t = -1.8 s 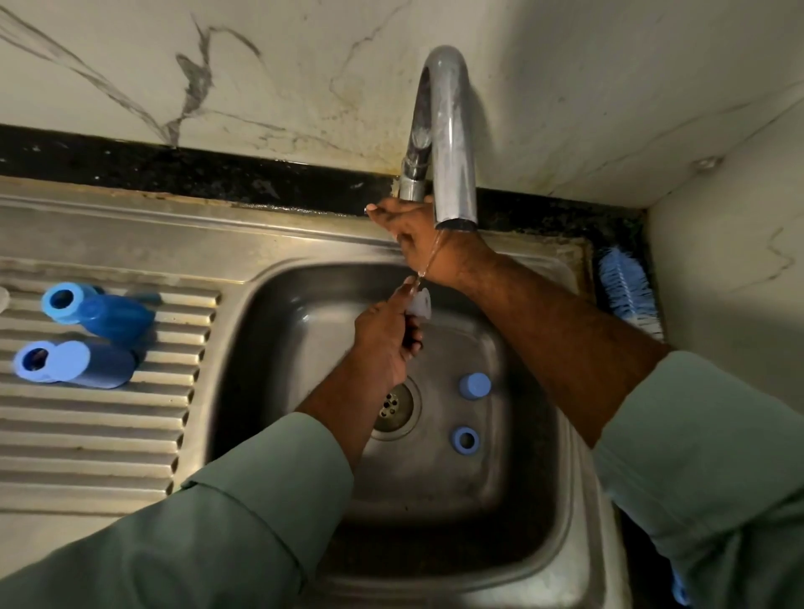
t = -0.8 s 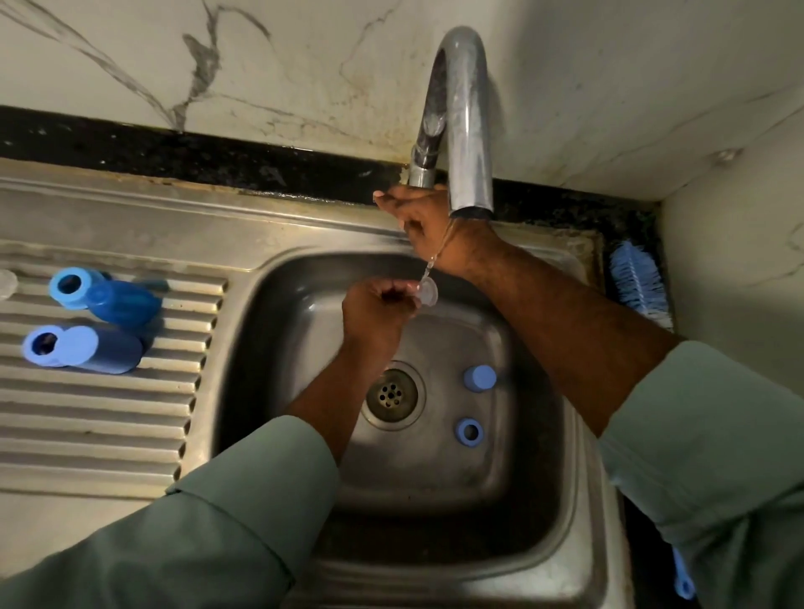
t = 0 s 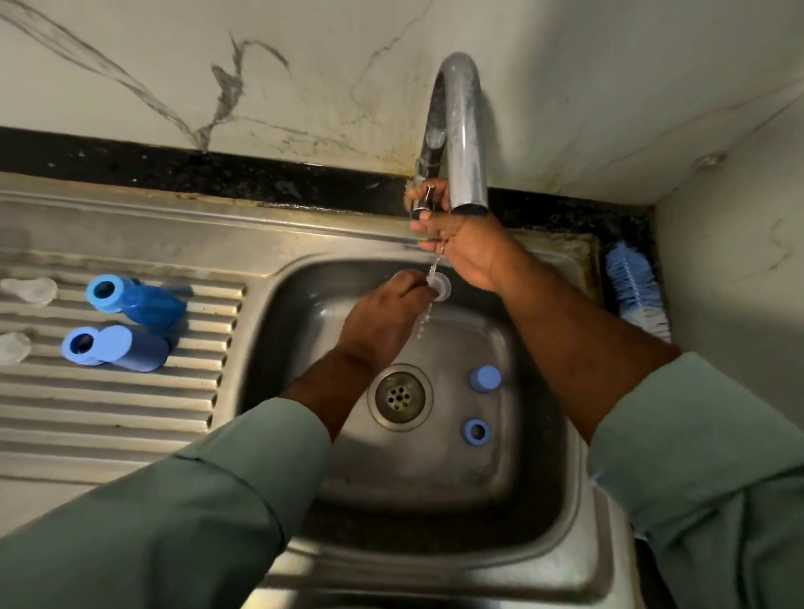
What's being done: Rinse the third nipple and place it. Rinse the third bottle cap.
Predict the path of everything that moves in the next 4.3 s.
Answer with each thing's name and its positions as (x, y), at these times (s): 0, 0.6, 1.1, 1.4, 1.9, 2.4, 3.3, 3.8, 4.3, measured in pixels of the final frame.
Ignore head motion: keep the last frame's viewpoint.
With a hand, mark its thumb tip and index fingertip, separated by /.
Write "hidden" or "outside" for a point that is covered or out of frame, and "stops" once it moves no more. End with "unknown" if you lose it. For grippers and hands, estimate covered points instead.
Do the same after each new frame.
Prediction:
clear bottle nipple: (437, 286) (323, 371) outside outside outside outside outside hidden hidden
blue bottle cap ring: (476, 432) (476, 432) (476, 432) (476, 432) (476, 432) (476, 432) (418, 292) (426, 292) (429, 286)
chrome faucet handle: (423, 205) (425, 200) (425, 200) (425, 200) (425, 200) (425, 200) hidden hidden (388, 208)
left hand: (432, 304)/(427, 296) (324, 377)/(311, 368) outside outside (224, 434)/(233, 407) (470, 459)/(477, 426) (405, 289)/(429, 294) (418, 275)/(444, 292) (422, 271)/(433, 275)
right hand: (413, 228)/(414, 196) (383, 355)/(385, 363) outside outside (262, 444)/(268, 424) (517, 434)/(512, 417) (429, 224)/(405, 191) (420, 227)/(394, 206) (411, 226)/(385, 204)

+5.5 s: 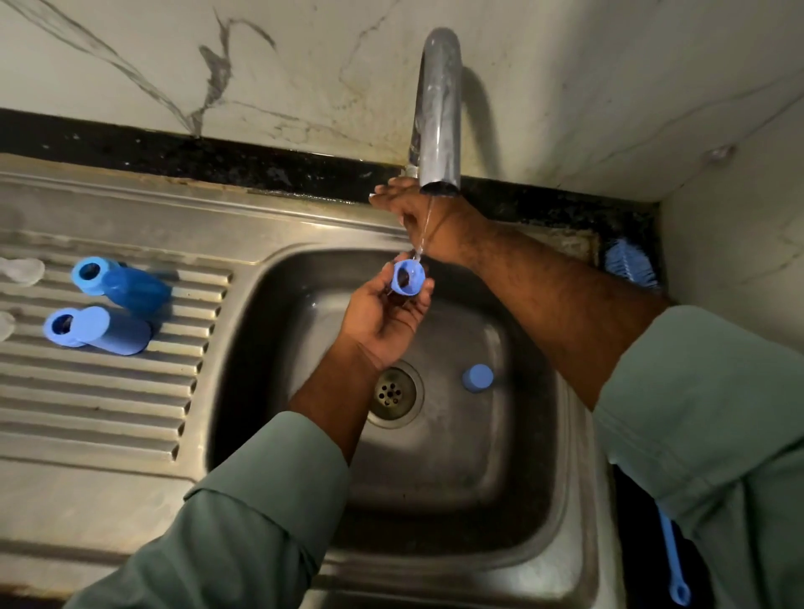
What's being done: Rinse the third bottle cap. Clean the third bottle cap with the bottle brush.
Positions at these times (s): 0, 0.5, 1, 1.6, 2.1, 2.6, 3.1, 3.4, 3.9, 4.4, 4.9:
blue bottle cap ring: (407, 278) (405, 276) (414, 277) (420, 281) (409, 266) (400, 278) (411, 279) (433, 357) (565, 420) (332, 319) (185, 322)
blue and white bottle brush: (633, 267) (633, 267) (633, 267) (633, 267) (633, 267) (633, 267) (633, 267) (633, 267) (633, 267) (458, 365) (286, 347)
left hand: (399, 269)/(416, 264) (422, 286)/(406, 265) (421, 293)/(410, 261) (426, 305)/(412, 270) (395, 255)/(412, 273) (389, 279)/(420, 275) (408, 266)/(418, 279) (431, 385)/(426, 367) (602, 439)/(587, 440) (323, 297)/(359, 334) (158, 313)/(182, 320)

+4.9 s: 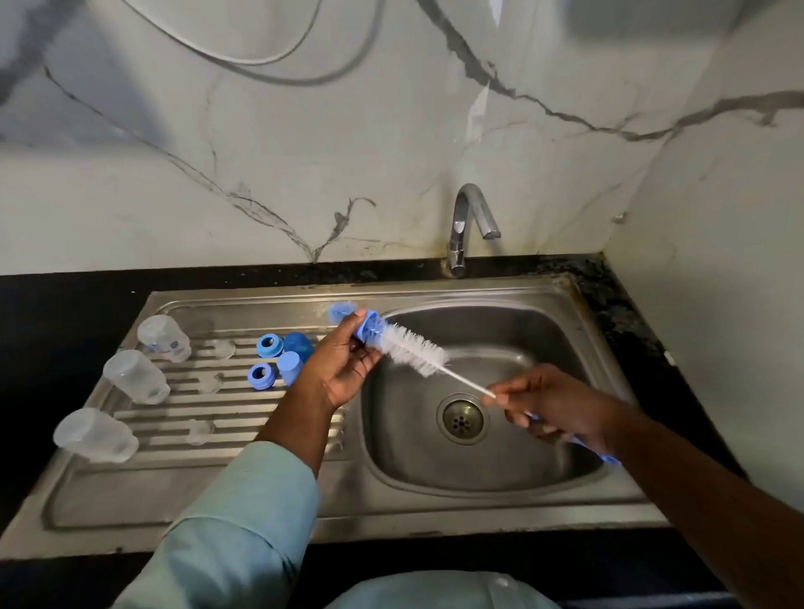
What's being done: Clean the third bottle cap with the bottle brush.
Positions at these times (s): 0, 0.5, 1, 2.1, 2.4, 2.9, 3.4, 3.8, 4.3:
blue bottle cap ring: (369, 328) (354, 310) hidden (359, 304) (334, 310) (401, 296) (413, 303) (424, 310) (436, 317)
blue and white bottle brush: (412, 349) (413, 326) (423, 314) (421, 331) (479, 303) (428, 313) (431, 295) (425, 294) (443, 309)
left hand: (367, 316)/(375, 321) (349, 289)/(346, 306) (431, 298)/(405, 304) (351, 282)/(333, 307) (323, 292)/(333, 300) (395, 281)/(391, 283) (442, 303)/(427, 310) (439, 310)/(435, 304) (419, 313)/(431, 313)
right hand: (502, 390)/(490, 397) (520, 362)/(495, 354) (531, 364)/(514, 344) (520, 360)/(507, 368) (595, 375)/(576, 338) (510, 375)/(502, 381) (504, 368)/(500, 383) (502, 367)/(501, 381) (506, 377)/(501, 390)

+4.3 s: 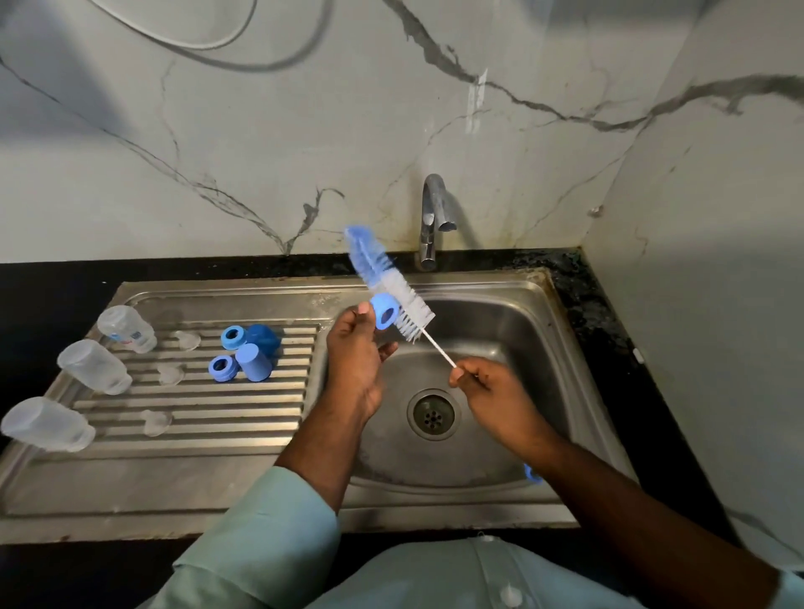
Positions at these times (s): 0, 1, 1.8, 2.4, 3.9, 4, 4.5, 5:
blue bottle cap ring: (384, 310) (392, 330) (366, 315) hidden (387, 333) (409, 334) (385, 342) (392, 338)
blue and white bottle brush: (403, 303) (387, 292) (380, 308) (368, 314) (395, 310) (386, 294) (389, 314) (395, 315)
left hand: (367, 306)/(379, 305) (384, 302)/(394, 303) (359, 297)/(373, 297) (349, 301)/(371, 302) (378, 315)/(398, 312) (393, 318)/(416, 320) (377, 307)/(389, 326) (392, 306)/(392, 322)
right hand: (454, 372)/(447, 385) (443, 376)/(434, 388) (447, 384)/(437, 391) (433, 392)/(425, 402) (448, 382)/(431, 399) (440, 364)/(426, 381) (440, 385)/(428, 406) (449, 393)/(439, 406)

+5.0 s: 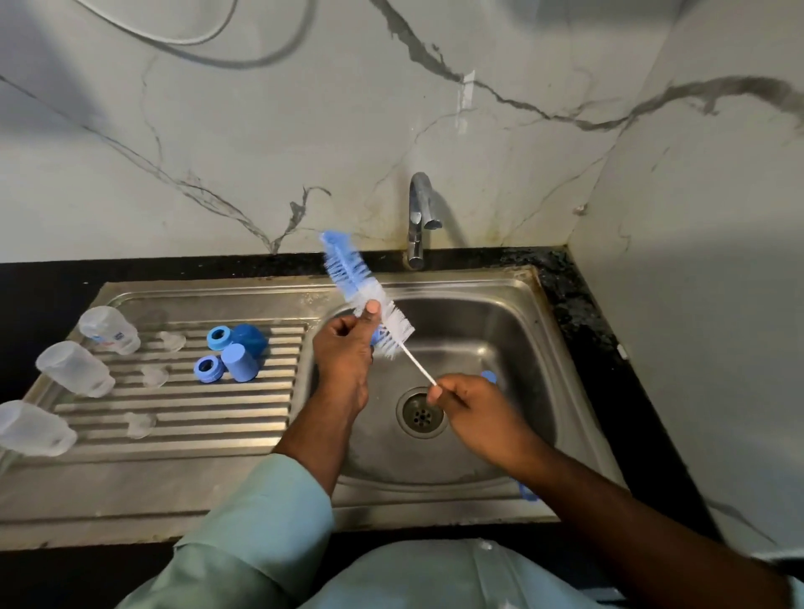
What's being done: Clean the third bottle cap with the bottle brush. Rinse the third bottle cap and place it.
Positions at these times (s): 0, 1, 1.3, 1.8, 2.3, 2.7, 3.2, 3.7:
blue bottle cap ring: (378, 337) (525, 322) (568, 337) (531, 347) (447, 317) (406, 313) (421, 311) (425, 305)
blue and white bottle brush: (382, 314) (521, 301) (576, 336) (579, 339) (592, 335) stops
left hand: (377, 304)/(378, 321) (526, 325)/(529, 328) (565, 322)/(570, 329) (528, 331)/(529, 341) (439, 307)/(450, 312) (401, 307)/(404, 308) (421, 304)/(422, 312) (424, 304)/(427, 304)
right hand: (435, 391)/(425, 403) (577, 373)/(565, 381) (625, 402)/(619, 411) (630, 402)/(630, 398) (482, 330)/(482, 318) (406, 267)/(397, 256) (415, 277)/(404, 270) (413, 274)/(413, 264)

